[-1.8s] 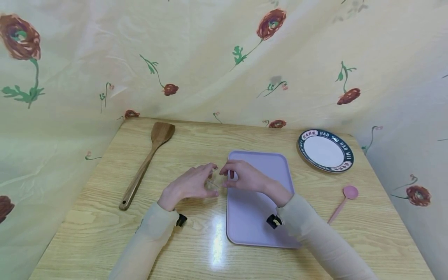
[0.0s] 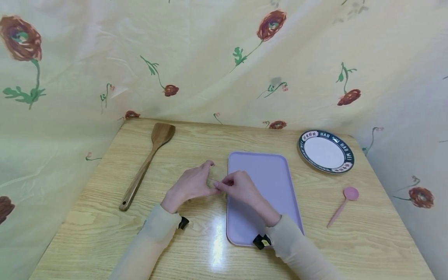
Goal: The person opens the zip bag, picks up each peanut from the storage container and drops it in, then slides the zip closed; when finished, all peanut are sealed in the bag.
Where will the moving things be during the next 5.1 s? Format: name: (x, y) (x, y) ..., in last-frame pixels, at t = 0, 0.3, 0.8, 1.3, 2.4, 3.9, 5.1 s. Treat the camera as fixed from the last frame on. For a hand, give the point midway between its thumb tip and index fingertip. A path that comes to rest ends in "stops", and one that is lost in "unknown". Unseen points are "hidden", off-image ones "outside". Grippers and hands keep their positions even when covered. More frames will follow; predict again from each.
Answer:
clear zip bag of peanuts: (210, 185) (210, 185) (201, 191) (205, 189) stops
left hand: (225, 178) (224, 177) (222, 175) (218, 173) (223, 170) (223, 170) (219, 170)
right hand: (224, 187) (224, 185) (225, 184) (228, 180) (227, 169) (227, 171) (227, 173)

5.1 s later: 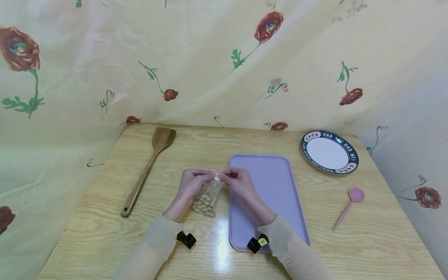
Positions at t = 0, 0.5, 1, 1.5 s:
left hand: (220, 173) (215, 170) (210, 168) (209, 167)

